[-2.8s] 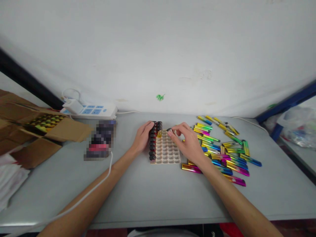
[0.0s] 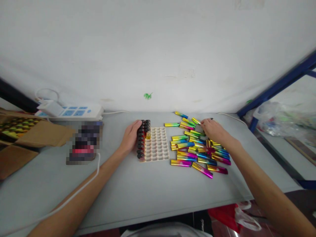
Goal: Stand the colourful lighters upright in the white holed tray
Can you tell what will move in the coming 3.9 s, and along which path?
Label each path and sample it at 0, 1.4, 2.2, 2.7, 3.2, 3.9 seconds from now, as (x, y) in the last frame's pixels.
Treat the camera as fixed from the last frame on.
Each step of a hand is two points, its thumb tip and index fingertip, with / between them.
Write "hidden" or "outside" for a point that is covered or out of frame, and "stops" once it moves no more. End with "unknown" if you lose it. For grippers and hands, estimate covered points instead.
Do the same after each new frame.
gold lighter: hidden (165, 134) (162, 133) (150, 136) stops

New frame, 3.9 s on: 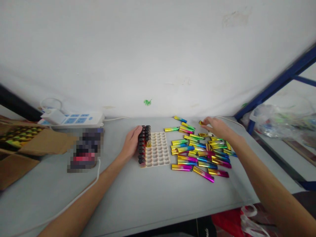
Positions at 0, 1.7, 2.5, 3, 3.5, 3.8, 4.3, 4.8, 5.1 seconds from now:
gold lighter: (205, 126) hidden (149, 146) stops
gold lighter: (205, 135) (205, 135) (205, 135) (205, 135) (204, 132) (197, 121) (167, 140) (167, 142) (171, 143)

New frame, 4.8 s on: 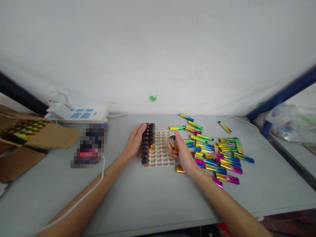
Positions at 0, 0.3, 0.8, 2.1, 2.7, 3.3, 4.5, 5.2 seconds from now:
gold lighter: (173, 144) (177, 144) (174, 141) (152, 147) (152, 147) (152, 147) (152, 147) hidden
gold lighter: hidden hidden hidden hidden (214, 148) (198, 135) hidden (156, 151)
right hand: (173, 130)/(172, 149) (173, 134)/(178, 149) (174, 130)/(166, 142) (177, 153)/(176, 151) (207, 150)/(207, 151) (204, 132)/(198, 130) unknown

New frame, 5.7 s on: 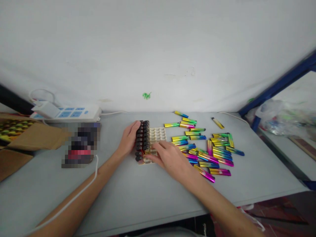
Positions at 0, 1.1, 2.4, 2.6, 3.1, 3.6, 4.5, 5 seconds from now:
gold lighter: hidden hidden (218, 138) (220, 135) (210, 128) (173, 134) (171, 139) (149, 154)
right hand: (146, 157)/(153, 153) (193, 160)/(194, 143) (221, 137)/(220, 138) (220, 136)/(220, 137) (213, 122)/(211, 124) (174, 119)/(173, 139) (169, 129)/(164, 138) (148, 154)/(157, 156)

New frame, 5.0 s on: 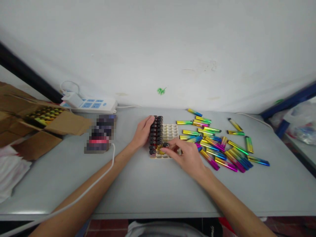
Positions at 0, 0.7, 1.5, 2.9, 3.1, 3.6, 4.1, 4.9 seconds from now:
gold lighter: (235, 124) (235, 124) (235, 124) (191, 128) (188, 135) (184, 136) (165, 153) (158, 153)
right hand: (161, 148)/(169, 151) (155, 153)/(163, 153) (235, 143)/(233, 146) (187, 121)/(191, 136) (181, 130)/(188, 144) (178, 134)/(181, 140) (165, 151)/(172, 158) (155, 161)/(165, 159)

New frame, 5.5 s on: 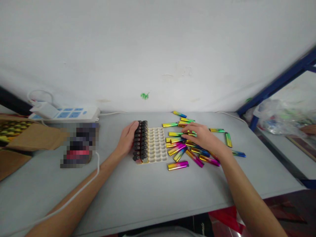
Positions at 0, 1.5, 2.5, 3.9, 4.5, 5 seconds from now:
green and gold lighter: (190, 132) (172, 131) (173, 132) (171, 133) (169, 135) (156, 126)
left hand: (139, 122)/(138, 131) (153, 135)/(145, 120) (144, 134)/(149, 121) (134, 115)/(141, 122) stops
right hand: (182, 134)/(180, 133) (169, 128)/(173, 132) (170, 130)/(176, 134) (167, 123)/(172, 140) (160, 131)/(167, 142) (152, 123)/(157, 130)

